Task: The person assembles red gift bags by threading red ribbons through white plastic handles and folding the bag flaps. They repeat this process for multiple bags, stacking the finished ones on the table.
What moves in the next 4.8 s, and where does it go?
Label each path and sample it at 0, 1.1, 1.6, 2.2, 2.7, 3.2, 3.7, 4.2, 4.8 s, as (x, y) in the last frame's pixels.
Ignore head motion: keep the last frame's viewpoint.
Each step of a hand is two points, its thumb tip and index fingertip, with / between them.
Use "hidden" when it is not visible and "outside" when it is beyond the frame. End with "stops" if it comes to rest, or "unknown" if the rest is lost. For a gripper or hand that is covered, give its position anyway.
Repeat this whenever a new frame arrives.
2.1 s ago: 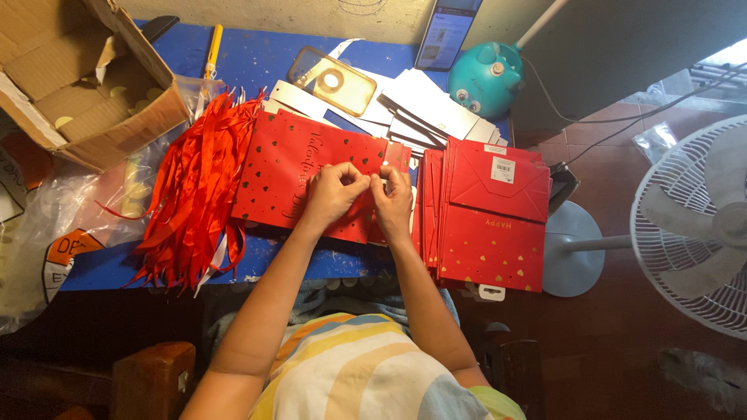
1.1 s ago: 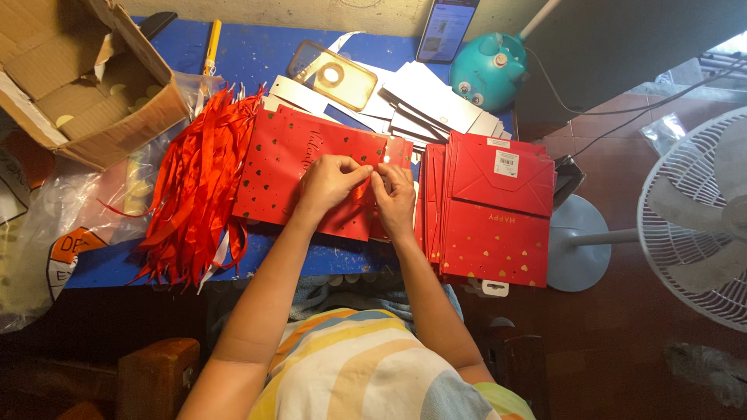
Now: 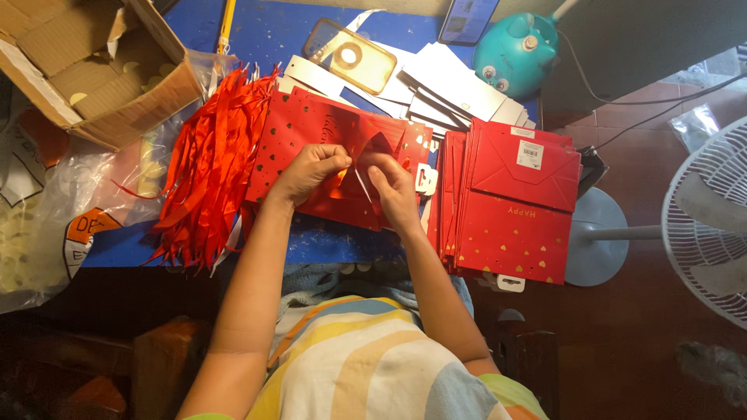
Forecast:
red ribbon: (341, 176) (346, 190) (350, 194) (347, 193) (339, 191) (351, 192) (344, 195) stops
left hand: (355, 154)/(346, 169) (358, 160)/(356, 173) (374, 156)/(361, 165) (368, 159)/(365, 165) (355, 152)/(355, 161) (376, 158)/(376, 158) (365, 158)/(368, 158) stops
right hand: (369, 165)/(360, 156) (379, 149)/(375, 144) (387, 139)/(372, 141) (380, 147)/(377, 142) (380, 147)/(374, 139) (376, 150)/(370, 141) (376, 151)/(368, 144) (374, 151)/(368, 144) (374, 148)/(375, 140)

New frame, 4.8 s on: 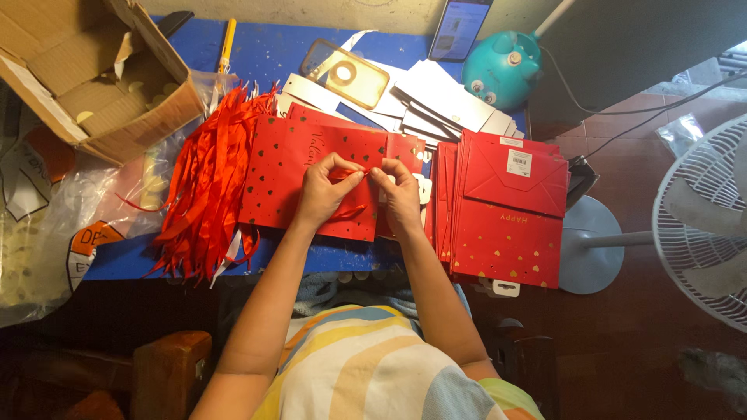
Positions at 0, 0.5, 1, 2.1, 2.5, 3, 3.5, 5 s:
red ribbon: (343, 211) (348, 208) (349, 209) (320, 207) (310, 181) (303, 167) (308, 161) (316, 164)
left hand: (366, 169)/(360, 169) (371, 178)/(362, 177) (371, 182)/(364, 180) (323, 152)/(319, 157) (308, 177)/(306, 174) (377, 234)/(360, 202) (369, 225)/(357, 190) (366, 222)/(363, 195)
right hand: (368, 161)/(370, 153) (373, 163)/(375, 151) (374, 163)/(381, 140) (378, 159)/(370, 152) (373, 163)/(367, 154) (374, 203)/(372, 205) (371, 212)/(371, 199) (376, 207)/(381, 199)

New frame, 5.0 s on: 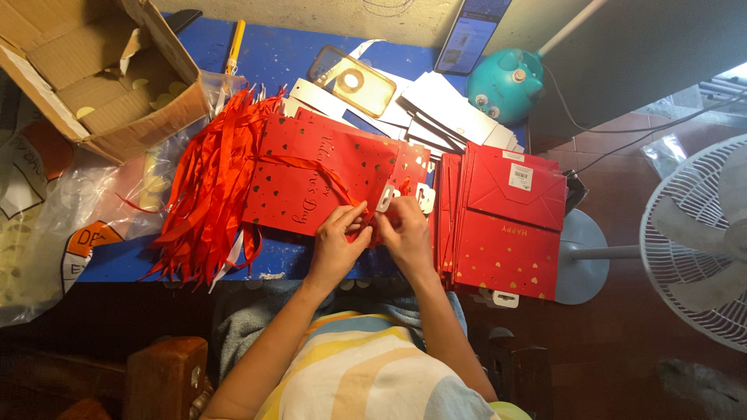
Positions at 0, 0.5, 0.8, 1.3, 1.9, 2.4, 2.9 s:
red ribbon: (320, 169) (322, 171) (332, 176) (334, 181) (348, 190) (347, 188) (368, 191)
right hand: (378, 213)/(383, 206) (385, 214)/(386, 209) (396, 214)/(399, 204) (384, 216)/(387, 209) (380, 220)/(388, 208) (378, 222)/(382, 212) (393, 213)/(397, 206)

